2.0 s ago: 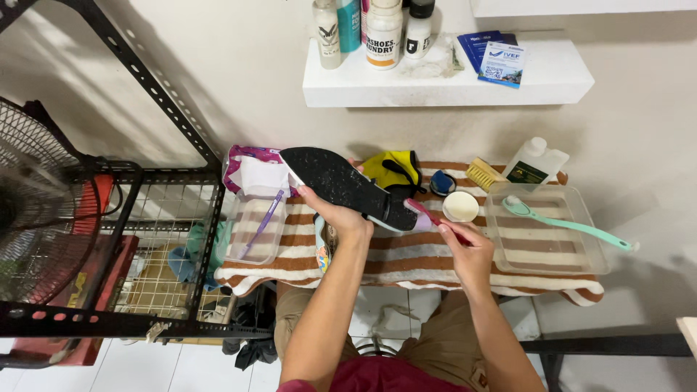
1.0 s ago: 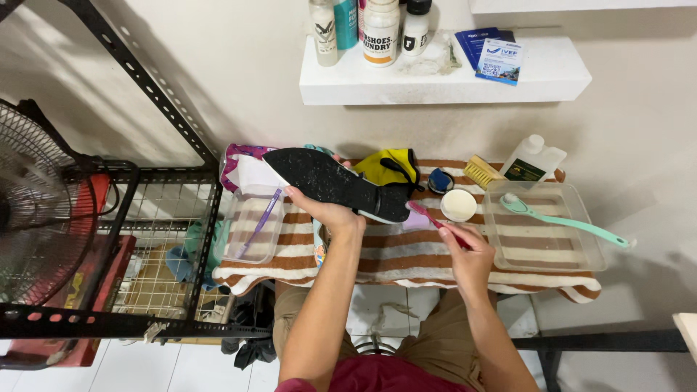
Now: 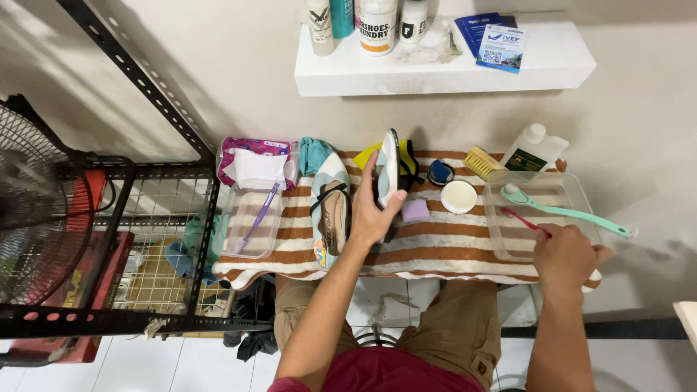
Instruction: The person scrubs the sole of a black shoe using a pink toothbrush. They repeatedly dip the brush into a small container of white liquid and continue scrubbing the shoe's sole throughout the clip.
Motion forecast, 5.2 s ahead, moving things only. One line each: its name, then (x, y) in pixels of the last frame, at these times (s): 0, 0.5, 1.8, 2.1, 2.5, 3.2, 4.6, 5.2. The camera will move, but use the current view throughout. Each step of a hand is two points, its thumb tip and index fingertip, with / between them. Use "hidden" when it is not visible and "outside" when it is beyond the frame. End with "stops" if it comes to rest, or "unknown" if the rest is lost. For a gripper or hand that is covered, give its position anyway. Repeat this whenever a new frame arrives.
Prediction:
black-soled pointed flat shoe: (387, 180) (356, 171) (379, 170) (387, 172) (395, 176) (369, 171) (366, 174) (347, 173)
pink toothbrush: (531, 224) (540, 223) (424, 219) (430, 215) (426, 219) (431, 222) (436, 216) (438, 227)
left hand: (405, 198)/(378, 158) (361, 184)/(358, 180) (366, 189)/(378, 167) (374, 191)/(384, 168) (378, 191)/(395, 174) (349, 191)/(365, 176) (344, 194)/(359, 174) (336, 183)/(334, 172)
right hand: (548, 237)/(537, 246) (556, 239)/(557, 234) (436, 227)/(437, 225) (445, 224)/(446, 224) (439, 220)/(439, 222) (441, 232)/(443, 229) (443, 225)/(446, 221) (441, 239)/(444, 235)

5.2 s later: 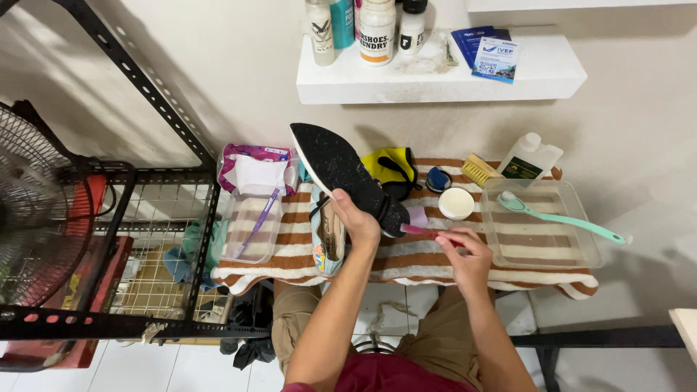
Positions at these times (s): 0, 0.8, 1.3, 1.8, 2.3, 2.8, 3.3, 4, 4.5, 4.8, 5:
black-soled pointed flat shoe: (346, 179) (335, 185) (324, 183) (329, 183) (335, 185) (336, 183) (338, 183) (338, 183) (344, 183) (331, 181) (335, 181)
pink toothbrush: (436, 233) (416, 232) (426, 231) (424, 226) (419, 220) (418, 218) (413, 215) (410, 223) (413, 223) (425, 220) (421, 226)
left hand: (335, 189)/(333, 178) (329, 206)/(325, 187) (322, 207)/(314, 191) (324, 205)/(314, 189) (331, 206)/(321, 188) (335, 201)/(322, 186) (334, 202)/(322, 187) (330, 204)/(325, 185) (335, 200)/(329, 182) (324, 199)/(320, 180) (327, 199)/(322, 180)
right hand: (438, 245)/(441, 240) (416, 240)/(417, 235) (429, 240)/(430, 235) (426, 235)/(428, 230) (423, 229)/(425, 224) (421, 226)/(423, 220) (414, 223)/(415, 217) (411, 230)/(413, 223) (415, 228)/(418, 221) (426, 231)/(428, 225) (420, 233)/(423, 226)

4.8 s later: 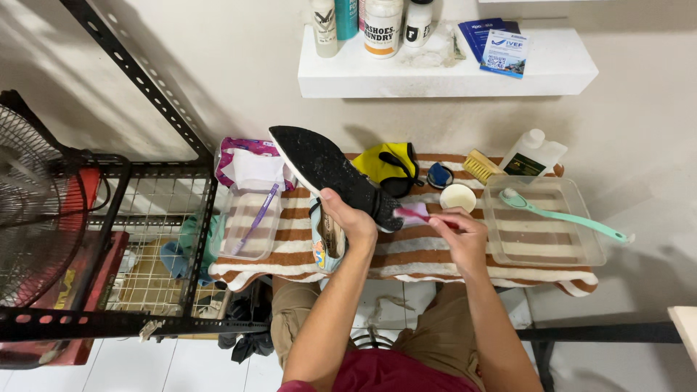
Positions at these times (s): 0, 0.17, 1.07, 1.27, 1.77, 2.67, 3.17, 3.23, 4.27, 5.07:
black-soled pointed flat shoe: (333, 177) (337, 178) (328, 178) (332, 180) (350, 182) (369, 179) (378, 176) (374, 174) (355, 173) (362, 176)
pink toothbrush: (428, 218) (424, 224) (431, 223) (430, 227) (441, 222) (434, 231) (426, 226) (426, 231) (441, 235) (435, 229)
left hand: (326, 197)/(321, 177) (329, 197)/(323, 177) (319, 202)/(316, 183) (320, 198)/(317, 183) (329, 175)/(338, 169) (347, 168)/(372, 166) (354, 166)/(373, 165) (348, 165)/(368, 162) (325, 162)/(348, 163) (335, 165)/(353, 162)
right hand: (429, 229)/(431, 224) (423, 231)/(426, 225) (431, 231)/(433, 226) (427, 235)/(430, 229) (444, 231)/(448, 225) (444, 236)/(446, 230) (436, 232)/(438, 227) (431, 239)/(433, 233) (447, 242)/(451, 236) (438, 239)/(442, 232)

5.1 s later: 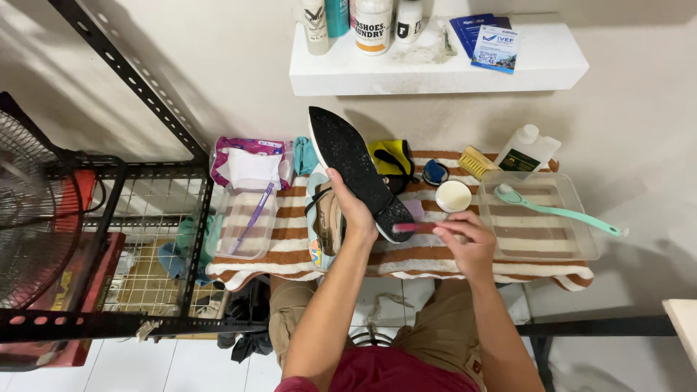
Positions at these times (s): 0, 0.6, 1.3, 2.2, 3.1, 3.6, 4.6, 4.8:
black-soled pointed flat shoe: (357, 174) (363, 174) (366, 173) (381, 172) (382, 171) (389, 173) stops
pink toothbrush: (431, 226) (432, 213) (435, 211) (426, 229) (423, 221) (411, 231) (407, 238) (412, 223)
left hand: (330, 164)/(348, 161) (347, 179)/(354, 168) (346, 181)/(353, 170) (356, 156)/(373, 154) (362, 155)/(394, 158) (366, 156)/(390, 161) (379, 157)/(406, 166) (365, 153)/(399, 165)
right hand: (435, 236)/(438, 230) (438, 220)/(442, 214) (441, 221)/(445, 214) (439, 230)/(441, 228) (434, 226)/(436, 221) (420, 233)/(423, 232) (414, 237)/(418, 237) (422, 230)/(422, 226)

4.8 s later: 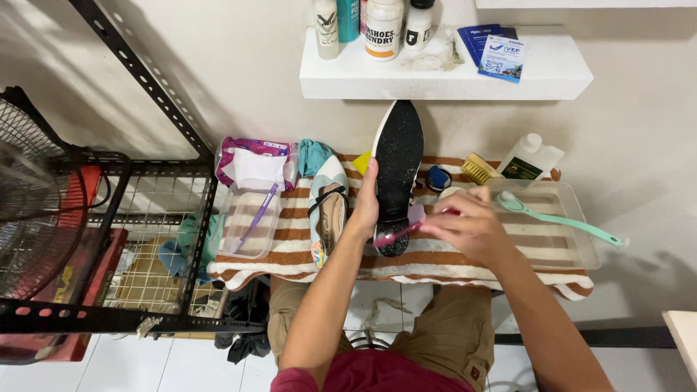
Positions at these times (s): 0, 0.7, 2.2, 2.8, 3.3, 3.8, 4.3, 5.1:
black-soled pointed flat shoe: (396, 176) (396, 177) (379, 177) (370, 172) (364, 174) (371, 177) (383, 181) (384, 181)
pink toothbrush: (414, 226) (413, 225) (427, 221) (430, 233) (440, 231) (445, 223) (436, 212) (440, 212)
left hand: (369, 156)/(402, 169) (368, 158)/(407, 173) (353, 164)/(381, 162) (342, 166)/(387, 171) (336, 169)/(380, 171) (347, 170)/(376, 165) (366, 191)/(380, 177) (371, 191)/(387, 176)
right hand: (424, 234)/(424, 230) (425, 231)/(425, 228) (439, 226)/(441, 220) (441, 238)/(443, 233) (452, 236)/(456, 232) (456, 229)/(460, 225) (447, 217)/(449, 215) (449, 219)/(450, 214)

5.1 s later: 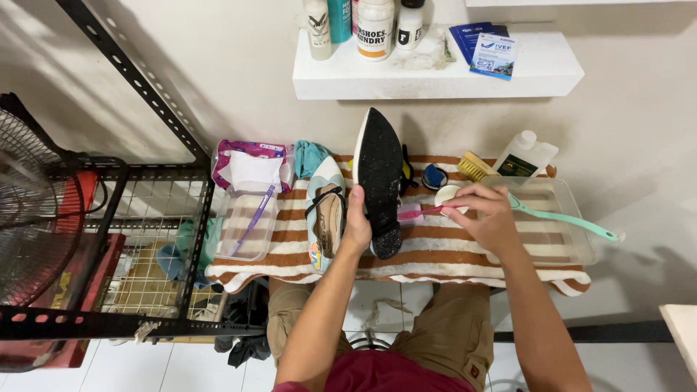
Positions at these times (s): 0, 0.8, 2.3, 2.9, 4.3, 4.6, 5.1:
black-soled pointed flat shoe: (379, 181) (392, 193) (394, 188) (396, 194) (408, 203) (387, 194) (373, 194)
pink toothbrush: (436, 210) (418, 227) (419, 225) (450, 188) (425, 200) (508, 163) (550, 228)
left hand: (366, 191)/(382, 175) (366, 177)/(388, 176) (372, 177)/(400, 180) (372, 186)/(402, 184) (385, 193)/(416, 195) (359, 191)/(394, 190) (341, 184)/(392, 188)
right hand: (444, 218)/(445, 212) (432, 229)/(432, 229) (432, 229)/(433, 228) (471, 194)/(475, 193) (442, 203)/(442, 205) (519, 174)/(525, 173) (566, 241)/(566, 239)

